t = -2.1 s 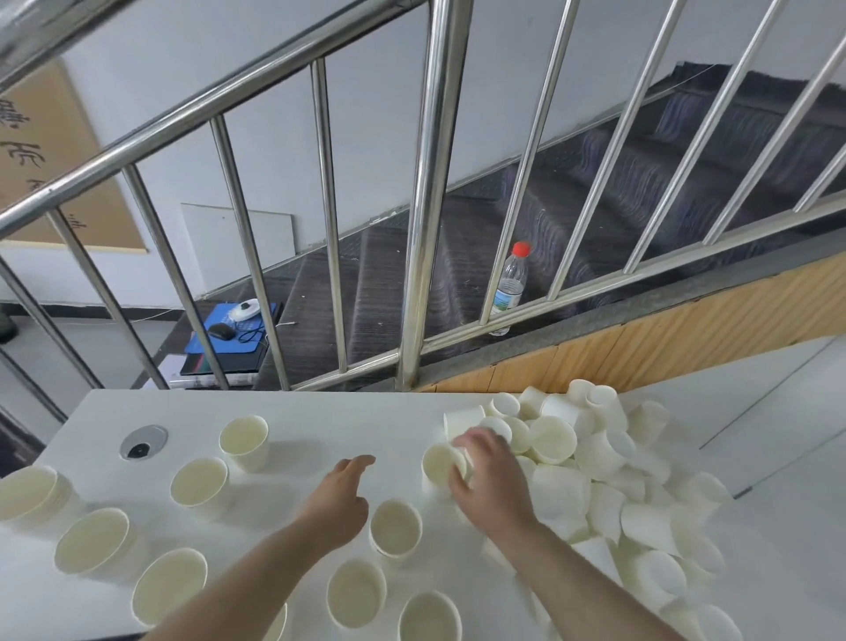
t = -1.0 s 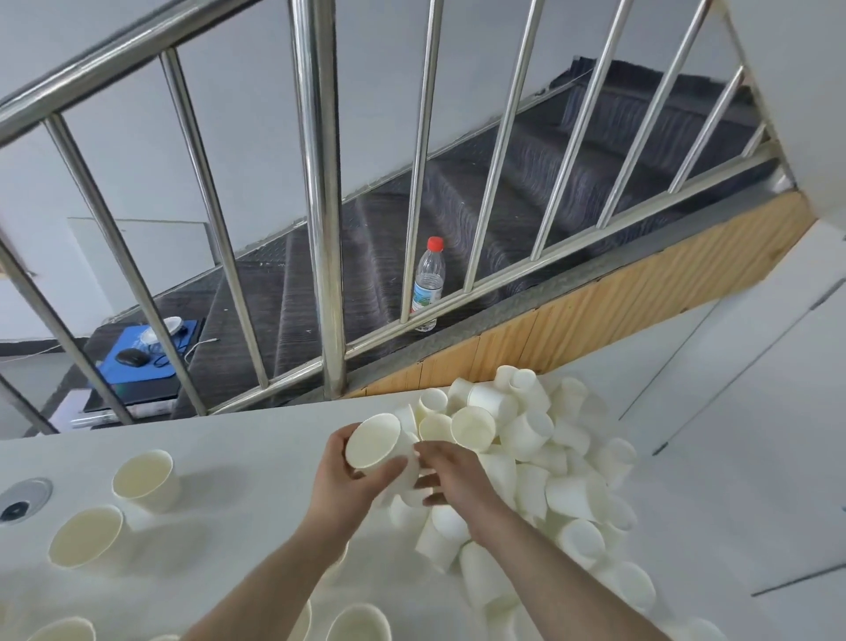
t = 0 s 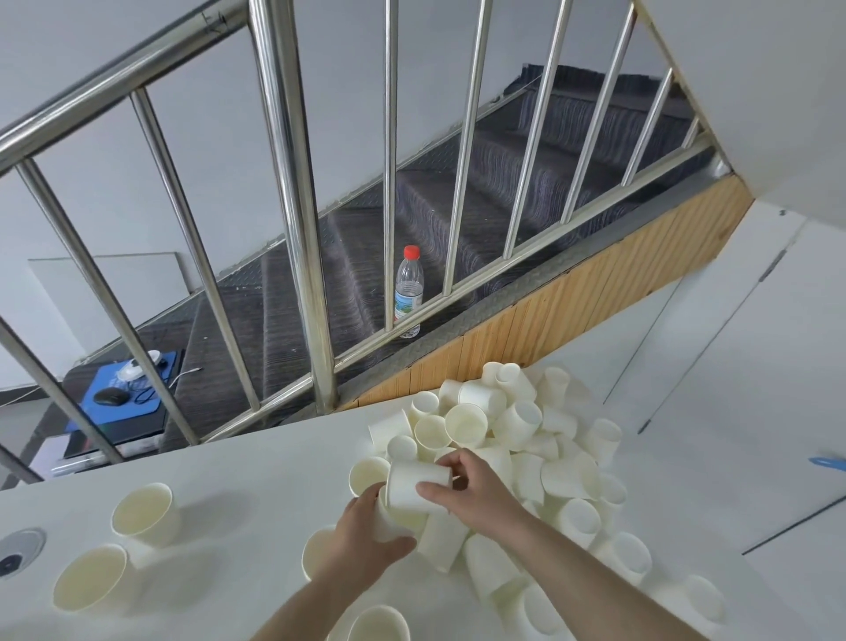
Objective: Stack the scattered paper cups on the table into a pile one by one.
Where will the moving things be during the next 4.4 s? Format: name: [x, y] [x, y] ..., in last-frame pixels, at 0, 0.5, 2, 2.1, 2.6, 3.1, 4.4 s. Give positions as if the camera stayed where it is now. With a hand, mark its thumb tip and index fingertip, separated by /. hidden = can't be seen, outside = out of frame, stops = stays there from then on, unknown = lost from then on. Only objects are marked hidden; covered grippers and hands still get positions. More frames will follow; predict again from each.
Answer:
white paper cup: [394, 519] [386, 530] [451, 609] [459, 613] outside outside outside
white paper cup: [418, 485] [430, 509] hidden hidden hidden hidden hidden
white paper cup: hidden hidden [522, 576] [519, 555] [538, 619] outside hidden
left hand: [413, 539]/[393, 490] [409, 558]/[392, 504] outside/[449, 581] outside/[456, 588] outside/[489, 619] outside outside/[546, 634]
right hand: [415, 485]/[433, 467] [418, 515]/[427, 457] [538, 547]/[542, 533] [537, 539]/[543, 533] [535, 621]/[534, 546] outside outside/[594, 604]

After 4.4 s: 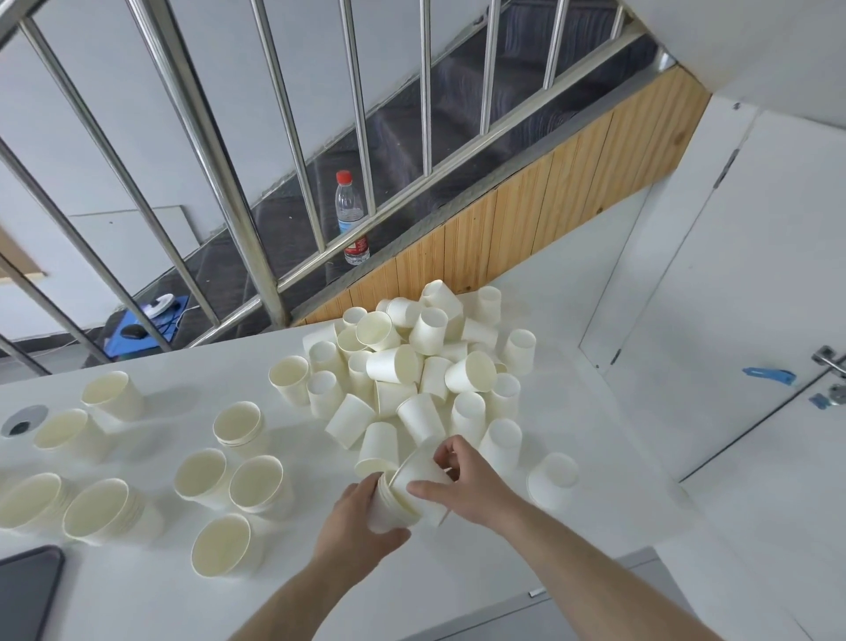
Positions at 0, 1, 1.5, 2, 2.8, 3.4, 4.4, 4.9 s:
white paper cup: [389, 508] [418, 509] [429, 512] [426, 512] [420, 457] [384, 439] [344, 410] [325, 396]
white paper cup: [553, 481] [538, 465] [531, 457] [469, 498] [431, 444] hidden hidden hidden
white paper cup: [377, 330] [377, 330] [377, 330] [377, 330] [377, 330] [377, 330] [377, 330] [360, 331]
left hand: [406, 533]/[393, 481] [436, 537]/[418, 493] [449, 542]/[430, 493] [444, 542]/[432, 485] [440, 480]/[429, 447] [402, 458]/[385, 424] [362, 429]/[346, 399] [341, 413]/[323, 385]
right hand: [410, 485]/[432, 458] [520, 476]/[531, 436] [530, 449]/[547, 421] [455, 508]/[468, 464] [437, 435]/[433, 446] [466, 379]/[472, 385] [376, 365]/[373, 368] [369, 352]/[356, 312]

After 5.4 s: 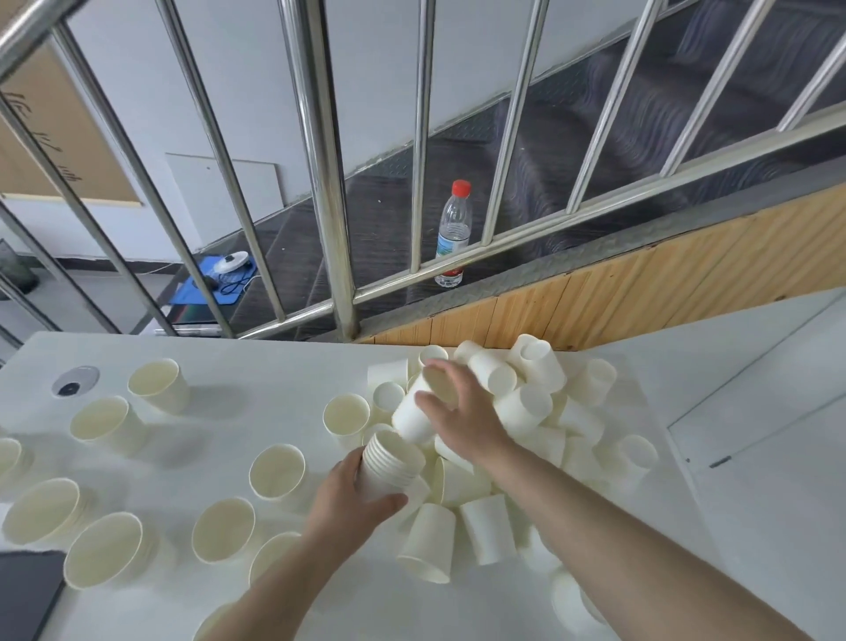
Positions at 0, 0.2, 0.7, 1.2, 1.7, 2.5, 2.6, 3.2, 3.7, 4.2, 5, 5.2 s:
white paper cup: [386, 470] [389, 472] [393, 480] [395, 480] [415, 477] [419, 456] [421, 457] [412, 468] [394, 487] [342, 509] [330, 519] [330, 519]
white paper cup: [422, 406] [406, 437] hidden hidden hidden hidden hidden hidden hidden hidden hidden hidden
white paper cup: [453, 451] [455, 448] [459, 442] [455, 420] [430, 451] hidden hidden hidden hidden hidden hidden hidden
white paper cup: [524, 408] [524, 408] [524, 408] [524, 408] [524, 408] [493, 387] [469, 396] [469, 427] [418, 453] hidden hidden hidden
left hand: [406, 500]/[382, 452] [413, 498]/[394, 454] [409, 510]/[390, 457] [408, 510]/[392, 461] [429, 512]/[415, 464] [432, 488]/[416, 450] [434, 484]/[417, 440] [426, 500]/[411, 453] [417, 512]/[400, 467] [291, 517]/[315, 470] [378, 520]/[370, 457] [362, 528]/[375, 476]
right hand: [417, 390]/[423, 358] [389, 430]/[394, 403] [455, 455]/[478, 406] [459, 415]/[471, 377] [442, 422]/[447, 404] [494, 382]/[507, 356] [470, 389]/[480, 367] [450, 427]/[460, 364] [393, 448]/[418, 419] [324, 524]/[359, 451] [392, 538]/[393, 480] [415, 571]/[416, 509]

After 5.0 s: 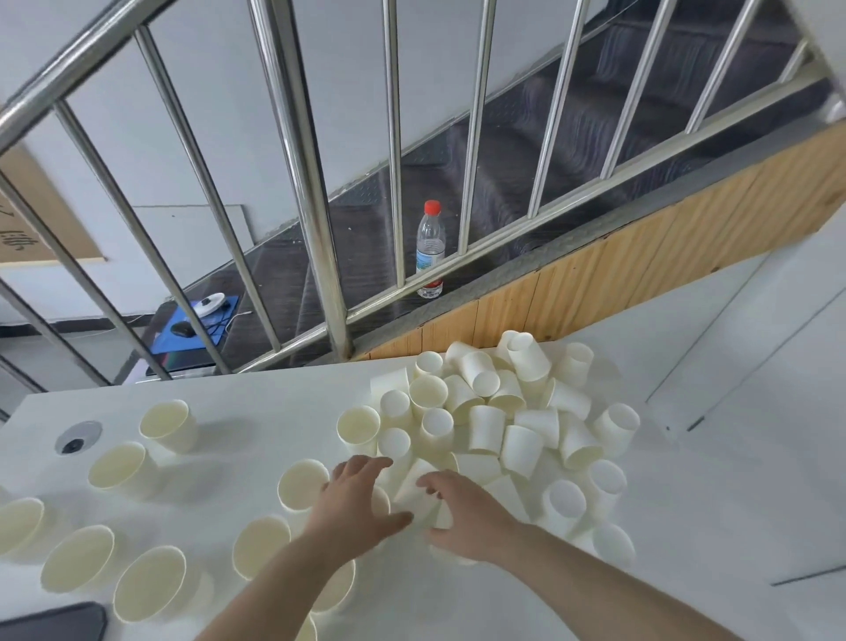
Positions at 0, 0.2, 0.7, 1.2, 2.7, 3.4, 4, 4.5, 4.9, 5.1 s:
white paper cup: [416, 489] [416, 489] [418, 489] [436, 475] [473, 499] [471, 498] [458, 496] [465, 485] [459, 475] [455, 467]
white paper cup: [447, 531] [451, 531] [448, 483] [444, 464] hidden hidden hidden hidden hidden hidden
white paper cup: hidden hidden hidden hidden [557, 480] [514, 454] [501, 473] [485, 447] [469, 454] hidden
left hand: [409, 510]/[392, 456] [394, 522]/[398, 474] [437, 523]/[429, 447] [451, 492]/[438, 440] [489, 526]/[470, 474] [487, 524]/[464, 473] [472, 527]/[459, 473] [481, 509]/[461, 461] [479, 497]/[456, 452] [472, 490]/[448, 446]
right hand: [423, 525]/[415, 474] [449, 553]/[439, 499] [474, 476]/[467, 481] [487, 494]/[494, 461] [536, 480]/[543, 456] [530, 428]/[526, 419] [488, 483]/[491, 424] [470, 447]/[489, 423] [462, 432]/[465, 433] [504, 389]/[517, 368]

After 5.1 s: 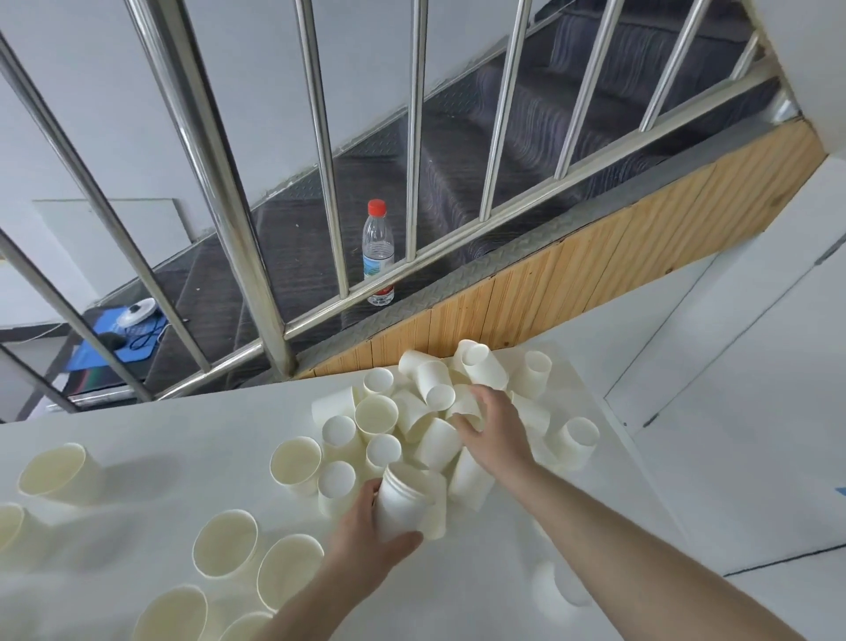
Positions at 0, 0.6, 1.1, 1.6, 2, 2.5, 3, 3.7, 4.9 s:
white paper cup: [402, 505] [390, 468] [391, 468] [386, 485] [366, 490] [358, 498] [260, 461] [213, 443] [245, 455]
white paper cup: [484, 366] [476, 359] [460, 356] [402, 434] [405, 426] [360, 472] hidden hidden hidden
white paper cup: [296, 465] [296, 465] [296, 465] [296, 465] [296, 465] [296, 465] [296, 443] [296, 410] [264, 442]
left hand: [420, 534]/[393, 483] [408, 495]/[381, 450] [409, 492]/[380, 449] [401, 510]/[375, 461] [382, 519]/[356, 468] [390, 511]/[362, 462] [288, 481]/[245, 445] [236, 464]/[210, 429] [262, 482]/[245, 439]
right hand: [454, 413]/[468, 387] [467, 378]/[491, 337] [442, 354]/[468, 323] [397, 444]/[397, 407] [408, 437]/[417, 402] [347, 458]/[351, 426] [312, 447]/[307, 422] [276, 416]/[291, 374] [328, 501]/[321, 470]

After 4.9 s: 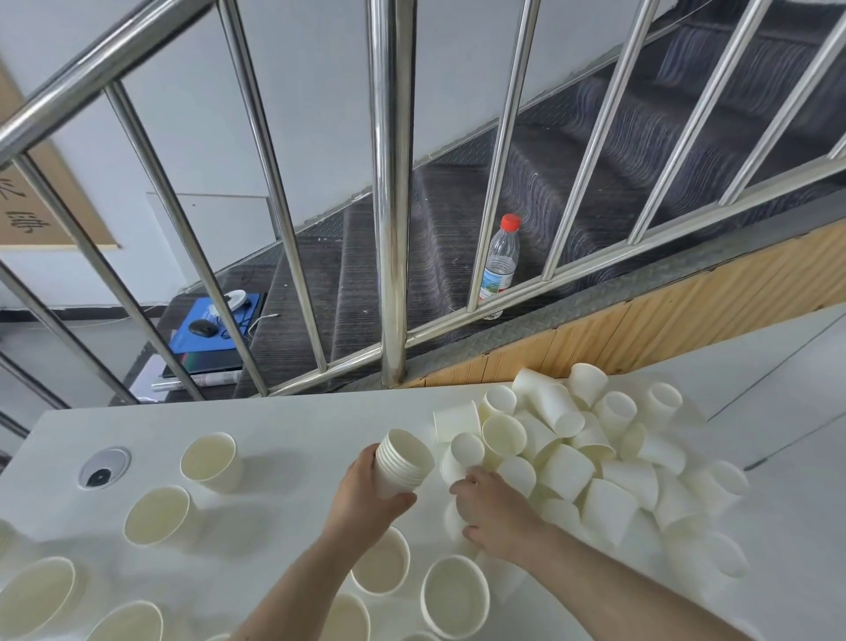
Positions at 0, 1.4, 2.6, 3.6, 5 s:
white paper cup: [455, 597] [455, 597] [455, 597] [444, 601] outside
white paper cup: [399, 467] [420, 471] [317, 465] [310, 490] [310, 490]
white paper cup: [461, 518] [435, 436] hidden hidden hidden
short stack of white paper cups: [382, 563] [382, 563] [382, 563] [392, 567] outside
left hand: [411, 495]/[390, 448] [436, 497]/[423, 444] [338, 480]/[319, 429] [397, 586]/[410, 522] outside/[371, 591]
right hand: [467, 522]/[453, 487] [448, 416]/[444, 405] [419, 492]/[412, 487] [462, 626]/[415, 553] outside/[391, 591]

